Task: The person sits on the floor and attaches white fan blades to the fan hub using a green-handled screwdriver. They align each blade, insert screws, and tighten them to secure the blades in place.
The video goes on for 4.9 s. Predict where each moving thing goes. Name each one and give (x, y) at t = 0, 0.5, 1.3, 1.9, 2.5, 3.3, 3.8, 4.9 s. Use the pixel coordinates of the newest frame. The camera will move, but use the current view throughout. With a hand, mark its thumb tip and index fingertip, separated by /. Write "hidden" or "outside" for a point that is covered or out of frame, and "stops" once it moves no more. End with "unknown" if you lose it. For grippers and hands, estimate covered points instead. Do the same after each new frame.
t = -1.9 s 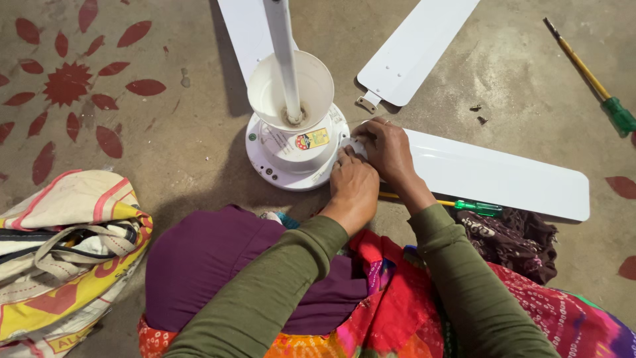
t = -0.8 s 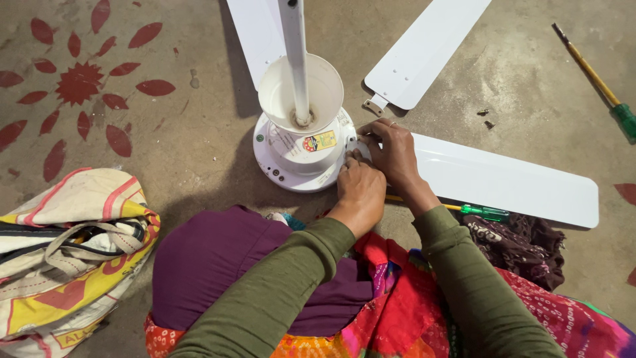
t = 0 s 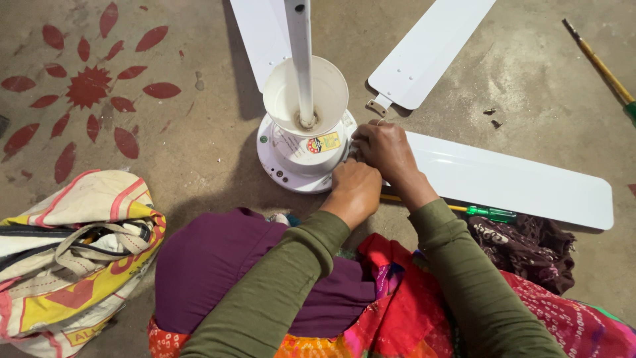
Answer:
white fan blade: (501, 182) (505, 185) (485, 171) (482, 168) (493, 164) (483, 166) (483, 167) (487, 161)
left hand: (368, 192)/(370, 187) (364, 183)/(365, 177) (358, 132)/(360, 132) (353, 130)/(357, 132) (353, 127)/(359, 131) (352, 126)/(361, 133) (353, 125)/(356, 133) (350, 127)/(358, 129)
right hand: (358, 141)/(358, 135) (373, 139)/(373, 128) (418, 175)/(418, 180) (438, 176)/(434, 174) (440, 173)/(444, 169) (438, 173)/(437, 172) (437, 174)/(435, 173) (440, 171)/(443, 169)

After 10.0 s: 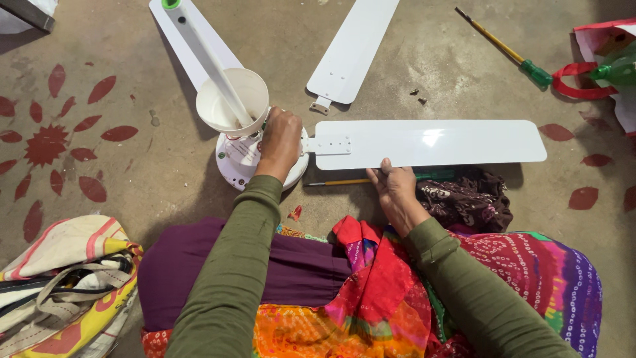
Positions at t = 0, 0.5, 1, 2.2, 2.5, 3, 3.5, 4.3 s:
left hand: (288, 131)/(295, 130) (289, 132)/(296, 132) (290, 132)/(295, 132) (293, 133)/(300, 133) (292, 134)/(298, 134) (306, 138)/(300, 132) (303, 134)/(300, 132) (303, 132)/(301, 128)
right hand: (384, 158)/(386, 157) (387, 159)/(390, 156) (385, 160)/(390, 161) (385, 158)/(383, 161) (384, 159)/(383, 160) (350, 159)/(345, 174) (348, 176)/(336, 149) (355, 168)/(338, 148)

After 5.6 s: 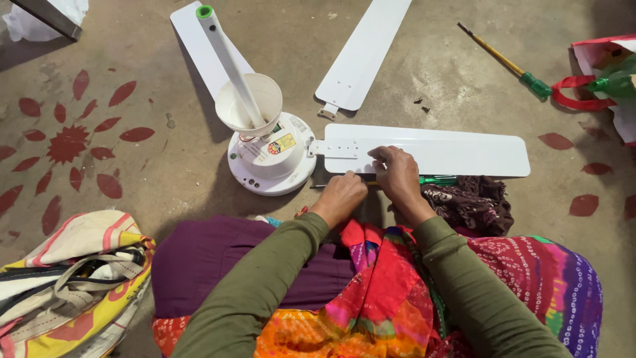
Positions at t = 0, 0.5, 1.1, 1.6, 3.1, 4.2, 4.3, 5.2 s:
green-handled screwdriver with yellow shaft: (374, 183) (364, 181) (378, 142) (309, 125) (259, 142) (207, 172) (190, 183) (203, 135)
left hand: (354, 193)/(355, 191) (334, 172)/(336, 173) (330, 151)/(325, 143) (367, 180)/(332, 152) (367, 182)/(336, 156) stops
right hand: (377, 163)/(371, 154) (375, 146)/(374, 142) (447, 104)/(460, 92) (388, 77)/(403, 71) (343, 88)/(353, 76) (316, 123)/(315, 107) (313, 135)/(307, 122) (296, 55)/(314, 38)

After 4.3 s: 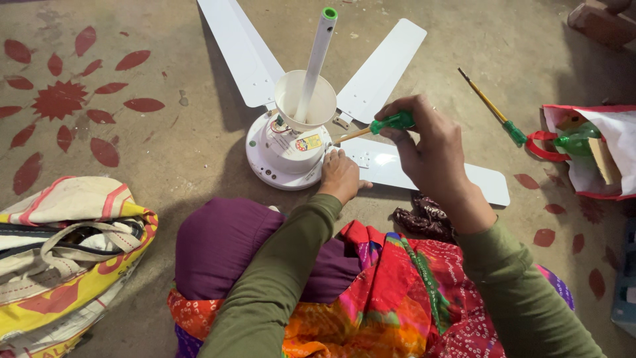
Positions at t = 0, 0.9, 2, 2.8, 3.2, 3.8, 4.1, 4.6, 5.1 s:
green-handled screwdriver with yellow shaft: (372, 128) (377, 93) (369, 98) (377, 99) (376, 99) (379, 100) stops
left hand: (371, 185)/(345, 161) (373, 185)/(346, 161) (372, 184)/(347, 165) (373, 184)/(348, 164) (373, 185)/(347, 166) (372, 184)/(347, 166) (373, 184)/(348, 163) (372, 183)/(348, 168) (379, 125)/(357, 127)
right hand: (389, 126)/(393, 113) (385, 56)/(405, 46) (382, 63)/(380, 49) (402, 55)/(391, 49) (388, 60)/(390, 54) (398, 63)/(386, 55) (393, 61)/(408, 64) (386, 56)/(401, 56) (393, 57)/(412, 59)

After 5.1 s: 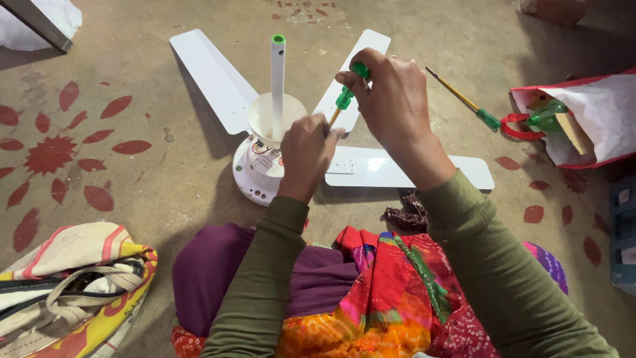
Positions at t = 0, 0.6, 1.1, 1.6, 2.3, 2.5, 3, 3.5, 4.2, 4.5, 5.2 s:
left hand: (343, 132)/(324, 138) (339, 113)/(330, 115) (334, 115)/(331, 112) (330, 115)/(328, 115) (334, 115)/(330, 117) (330, 116)/(331, 115) (327, 118)/(331, 115) (326, 116)/(329, 116) (324, 120)/(325, 114) (337, 128)/(322, 127) (327, 135)/(321, 132)
right hand: (337, 71)/(355, 69) (348, 72)/(339, 62) (339, 70)/(342, 66) (346, 74)/(345, 61) (342, 75)/(351, 69) (338, 72)/(354, 69) (348, 76)/(341, 64) (338, 73)/(351, 72) (339, 71)/(342, 69) (338, 76)/(343, 72) (346, 77)/(338, 73)

